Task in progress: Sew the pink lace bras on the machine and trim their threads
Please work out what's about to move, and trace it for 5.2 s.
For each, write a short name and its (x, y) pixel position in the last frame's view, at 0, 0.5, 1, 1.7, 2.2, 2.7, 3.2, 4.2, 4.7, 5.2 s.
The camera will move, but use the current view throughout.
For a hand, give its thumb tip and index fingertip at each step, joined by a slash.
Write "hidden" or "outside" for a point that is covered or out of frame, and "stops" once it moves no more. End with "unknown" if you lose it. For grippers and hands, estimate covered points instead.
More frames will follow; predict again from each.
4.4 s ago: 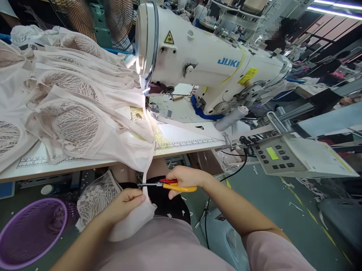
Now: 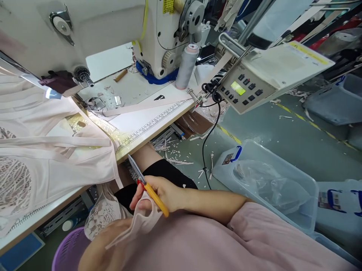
red and yellow scissors: (145, 186) (152, 191) (156, 195) (155, 195) (145, 186) (145, 185) (145, 183) (150, 193) (144, 203) (149, 202)
pink lace bra: (119, 215) (118, 214) (117, 218) (111, 220) (112, 218) (114, 211) (114, 212) (115, 214) (106, 211) (111, 216)
right hand: (138, 217)/(139, 199) (145, 221)/(152, 192) (140, 208)/(148, 198) (138, 207)/(148, 196) (130, 211)/(141, 196) (131, 214)/(140, 195) (132, 209)/(141, 192) (138, 205)/(146, 194) (142, 214)/(147, 204) (139, 214)/(146, 204)

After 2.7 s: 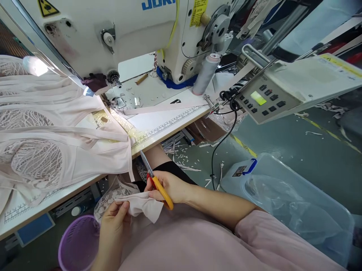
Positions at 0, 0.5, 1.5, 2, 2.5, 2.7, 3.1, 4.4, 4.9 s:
red and yellow scissors: (156, 181) (157, 178) (160, 189) (153, 197) (158, 196) (159, 195) (178, 196) (171, 190) (153, 189)
pink lace bra: (126, 199) (126, 201) (126, 203) (120, 198) (124, 203) (122, 204) (108, 215) (108, 215) (125, 214)
left hand: (130, 200)/(128, 199) (126, 202)/(123, 198) (120, 214)/(118, 202) (142, 208)/(142, 214) (136, 206)/(137, 210) (136, 205)/(139, 210) (140, 207)/(141, 220) (140, 200)/(139, 216) (134, 187)/(136, 180)
right hand: (142, 203)/(150, 190) (144, 199)/(152, 186) (148, 197)/(156, 190) (151, 207)/(156, 198) (149, 206)/(156, 198) (147, 210)/(156, 200) (179, 225)/(182, 198) (167, 206)/(182, 189) (138, 204)/(151, 190)

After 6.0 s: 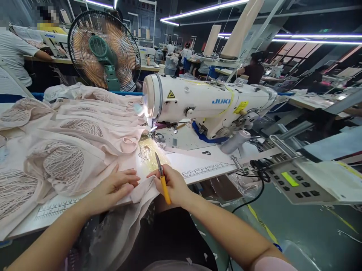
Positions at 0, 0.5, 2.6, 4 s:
red and yellow scissors: (162, 178) (151, 188) (157, 201) (156, 200)
pink lace bra: (124, 222) (127, 226) (142, 205) (140, 201)
left hand: (132, 188)/(140, 182) (128, 190)/(136, 189) unknown
right hand: (155, 183)/(158, 179) (157, 188)/(158, 189) (160, 193)/(157, 194) (160, 191)/(158, 193)

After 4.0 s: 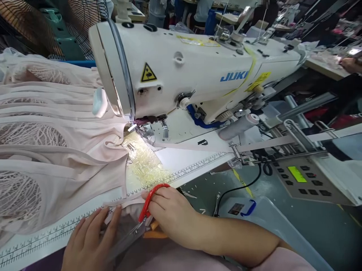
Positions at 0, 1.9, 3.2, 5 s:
red and yellow scissors: (144, 221) (281, 241) (179, 200) (189, 257)
pink lace bra: (126, 222) outside (142, 226) (157, 204)
pink lace bra: (20, 197) (20, 197) (20, 197) outside
left hand: (105, 234)/(120, 210) outside (110, 244)/(110, 236) outside/(113, 255)
right hand: (148, 208)/(147, 208) (254, 249)/(248, 231) (182, 205)/(181, 198) outside/(190, 255)

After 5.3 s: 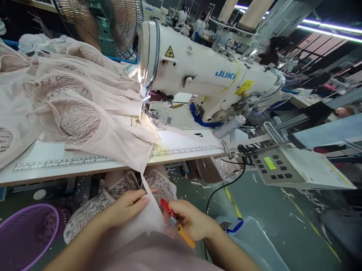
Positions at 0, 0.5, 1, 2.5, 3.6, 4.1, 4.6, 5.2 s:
red and yellow scissors: (174, 222) (167, 195) (163, 187) (176, 201) (164, 213) (180, 215) (173, 217) (170, 213)
pink lace bra: (110, 215) (102, 225) (104, 223) (120, 207) (110, 212) (117, 208) (127, 210) (119, 209)
left hand: (151, 197)/(158, 194) (142, 208)/(150, 215) (138, 208)/(148, 213) (153, 206)/(152, 215) (149, 196)/(140, 185) (144, 199)/(139, 196) (146, 213)/(153, 201) (158, 206)/(152, 212)
right hand: (166, 237)/(172, 225) (164, 218)/(171, 199) (157, 200)/(161, 197) (165, 215)/(170, 199) (166, 220)/(172, 216) (165, 213)/(175, 215) (163, 213)/(176, 213) (161, 218)/(177, 214)

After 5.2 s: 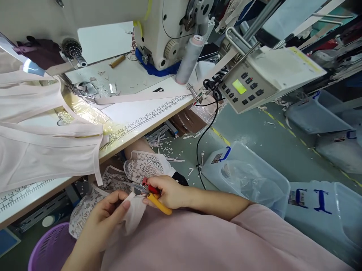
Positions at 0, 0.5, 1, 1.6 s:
red and yellow scissors: (150, 195) (144, 196) (163, 199) (163, 195)
pink lace bra: (105, 215) (100, 214) (75, 231) (71, 237)
right hand: (143, 204)/(158, 192) (143, 205)/(148, 198) (161, 227)/(167, 201) (160, 221)/(170, 198)

